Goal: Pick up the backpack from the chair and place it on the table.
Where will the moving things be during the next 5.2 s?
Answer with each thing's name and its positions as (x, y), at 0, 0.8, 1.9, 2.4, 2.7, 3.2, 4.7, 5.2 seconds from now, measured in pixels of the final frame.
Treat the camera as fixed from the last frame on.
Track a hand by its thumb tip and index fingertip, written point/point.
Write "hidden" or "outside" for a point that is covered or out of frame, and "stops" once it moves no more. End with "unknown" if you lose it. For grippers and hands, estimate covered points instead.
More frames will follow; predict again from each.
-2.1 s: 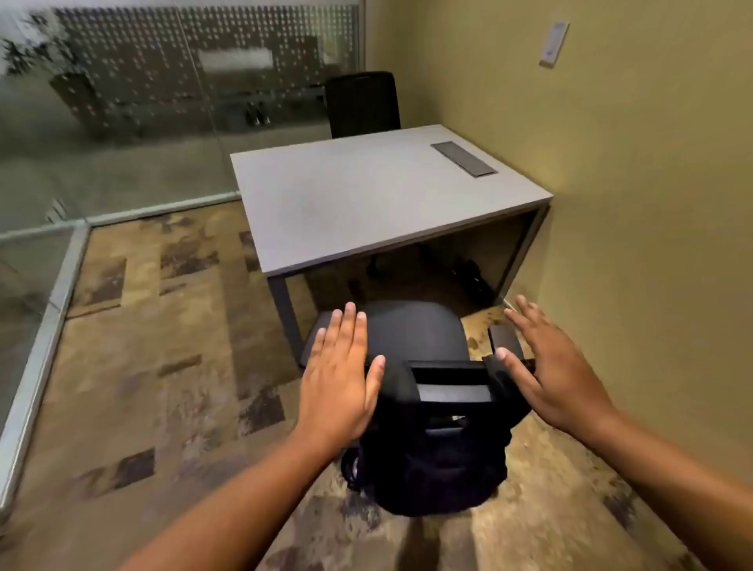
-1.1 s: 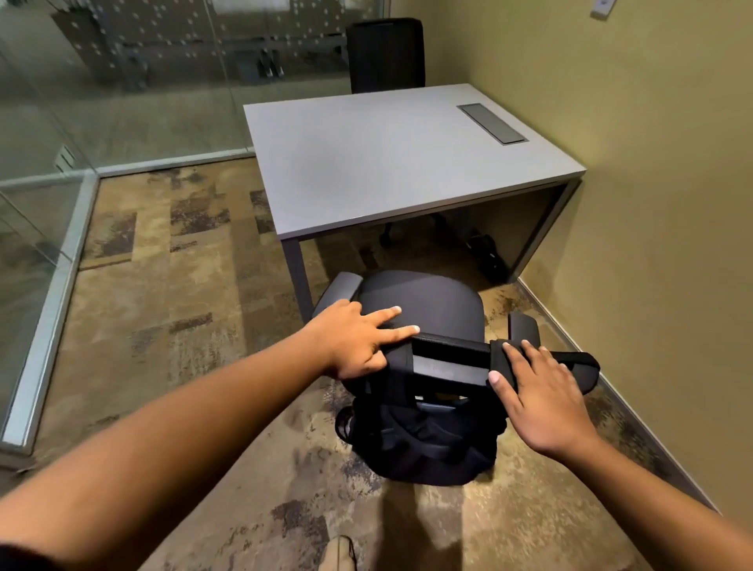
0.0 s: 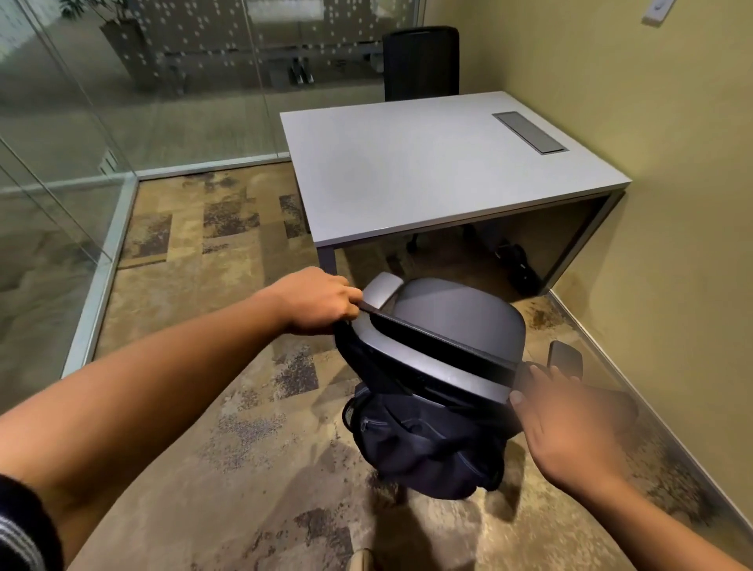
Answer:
black backpack: (426, 443) (406, 462) (430, 467) (524, 493) (620, 529) outside outside outside
left hand: (346, 322)/(345, 316) (335, 384)/(329, 376) (344, 357)/(339, 353) (432, 346)/(426, 341) (465, 364)/(460, 351) outside/(586, 434) outside outside
right hand: (520, 392)/(536, 363) (471, 405)/(475, 372) (511, 390)/(504, 396) (611, 417)/(590, 420) outside outside outside outside

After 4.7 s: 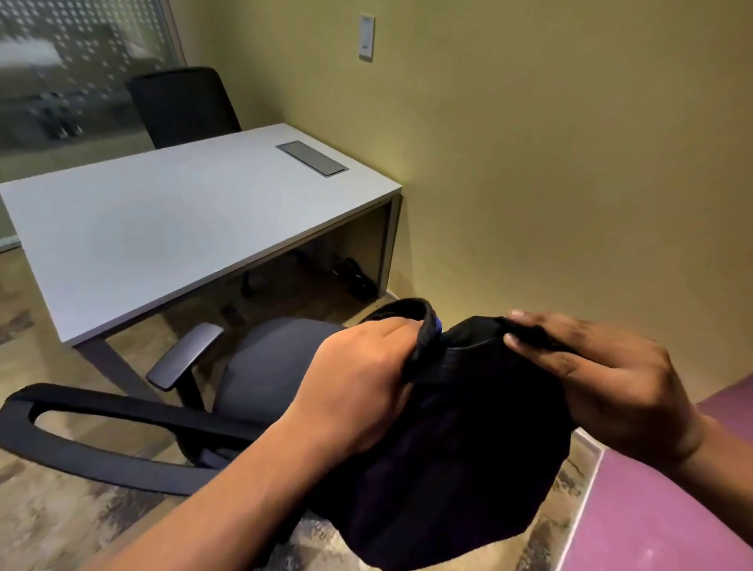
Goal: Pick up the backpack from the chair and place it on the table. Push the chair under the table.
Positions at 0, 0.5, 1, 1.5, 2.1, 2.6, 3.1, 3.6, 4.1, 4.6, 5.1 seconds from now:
black backpack: (447, 447) (536, 338) (558, 263) (505, 190) (458, 129) (441, 105) (394, 82) (382, 101) (385, 104) (382, 119) (379, 119)
left hand: (421, 351)/(430, 340) (494, 266)/(498, 262) (498, 219)/(506, 212) (467, 161)/(466, 159) (417, 100)/(404, 96) (400, 79)/(394, 78) (364, 21)/(365, 21) (365, 75)/(350, 64) (370, 120)/(351, 122) (377, 150)/(356, 160) (369, 153)/(351, 156)
right hand: (537, 351)/(513, 328) (598, 283)/(573, 266) (590, 216)/(563, 211) (537, 157)/(513, 156) (475, 108)/(461, 96) (449, 84)/(433, 75) (414, 39)/(399, 23) (402, 74)/(392, 60) (397, 104)/(383, 100) (398, 140)/(391, 139) (391, 139)/(387, 139)

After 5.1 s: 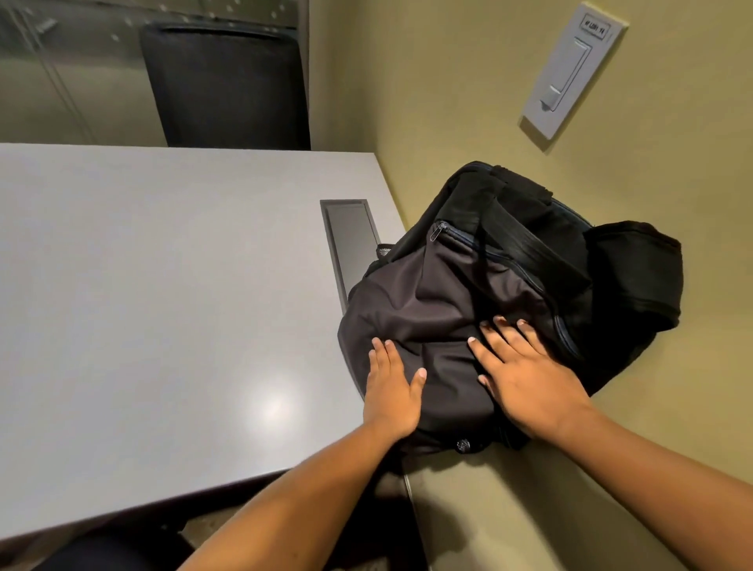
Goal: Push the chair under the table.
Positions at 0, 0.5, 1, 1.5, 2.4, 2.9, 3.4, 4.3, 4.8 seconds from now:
black backpack: (482, 312) (487, 310) (490, 299) (488, 287) (476, 287) (475, 287) (465, 273) stops
left hand: (423, 365)/(386, 340) (433, 414)/(386, 380) (431, 391)/(391, 361) (426, 370)/(388, 345) (413, 348)/(376, 319) (414, 346)/(373, 314) (413, 392)/(384, 339) outside/(379, 485) outside
right hand: (487, 377)/(486, 351) (504, 419)/(505, 363) (497, 387)/(500, 346) (486, 366)/(490, 335) (477, 300)/(480, 248) (477, 306)/(480, 256) (464, 408)/(477, 359) outside/(496, 503) outside

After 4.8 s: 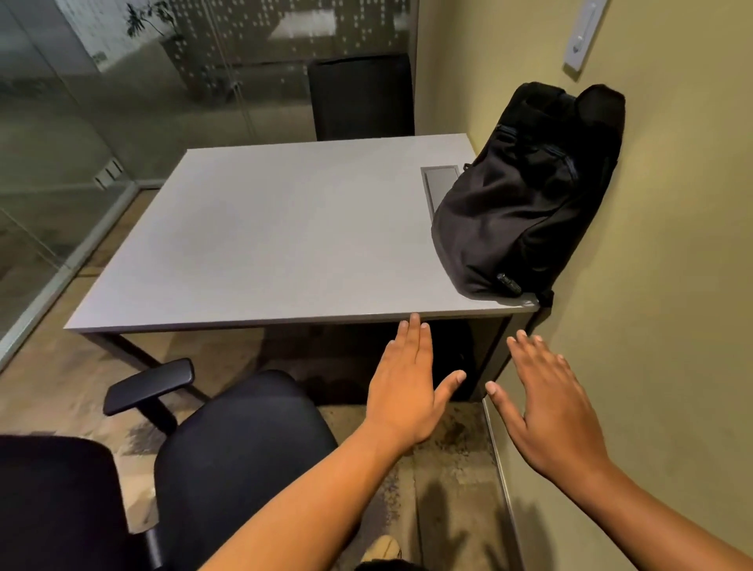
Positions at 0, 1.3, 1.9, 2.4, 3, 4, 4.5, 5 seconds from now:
black office chair with armrests: (194, 489) (194, 489) (194, 489) (194, 489) (194, 489) outside outside outside
left hand: (461, 369)/(424, 319) outside/(61, 561) outside outside outside outside outside outside
right hand: (491, 382)/(509, 337) outside outside outside outside outside outside outside

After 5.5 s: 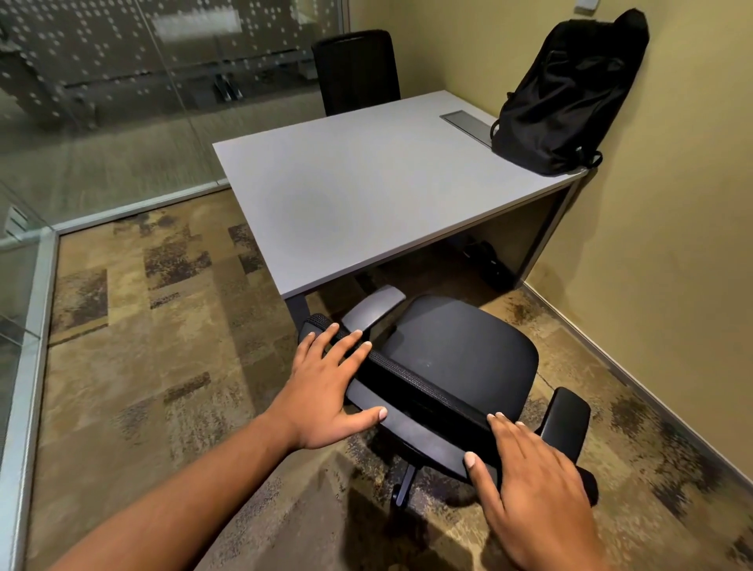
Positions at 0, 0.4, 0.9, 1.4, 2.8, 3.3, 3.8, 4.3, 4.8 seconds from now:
black office chair with armrests: (438, 386) (437, 378) (454, 368) (476, 358) (493, 337) (499, 333) (501, 332) (495, 317) (486, 294)
left hand: (385, 404)/(370, 338) (393, 388)/(380, 335) (433, 371)/(409, 325) (506, 362)/(466, 327) (623, 325)/(568, 311) (645, 318)/(581, 318) (635, 313)/(583, 312) (606, 290)/(565, 287) (573, 248)/(540, 253)
right hand: (471, 448)/(483, 411) (484, 434)/(498, 413) (525, 405)/(532, 387) (600, 379)/(591, 363) (688, 282)/(657, 275) (699, 273)/(669, 267) (700, 271)/(671, 266) (679, 253)/(653, 249) (633, 219)/(613, 218)

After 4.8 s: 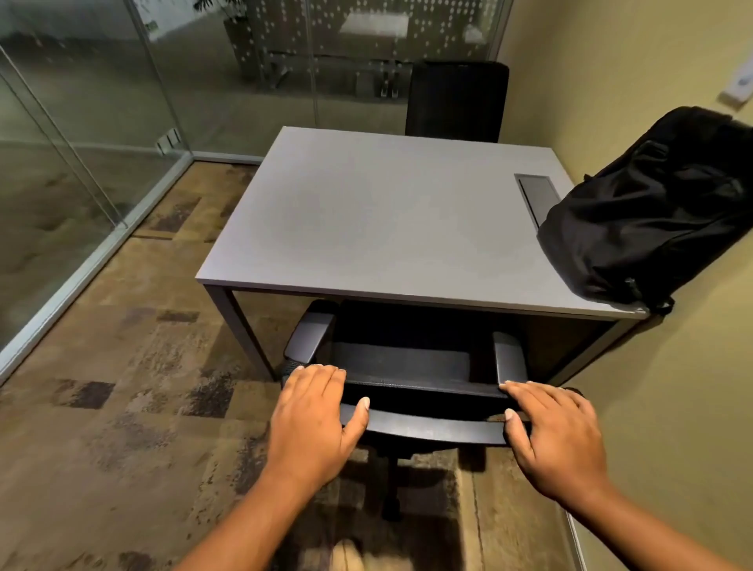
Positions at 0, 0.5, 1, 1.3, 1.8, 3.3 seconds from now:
black office chair with armrests: (412, 389) (417, 343) (434, 323) (433, 312) (424, 303) (419, 298)
left hand: (363, 398)/(343, 379) (373, 338)/(359, 320) (375, 303)/(362, 290) (372, 287)/(359, 277) (362, 269)/(353, 258) (363, 259)/(352, 232)
right hand: (510, 412)/(505, 393) (510, 349)/(504, 332) (506, 311)/(502, 301) (499, 296)/(498, 288) (486, 280)/(485, 275) (481, 268)/(479, 248)

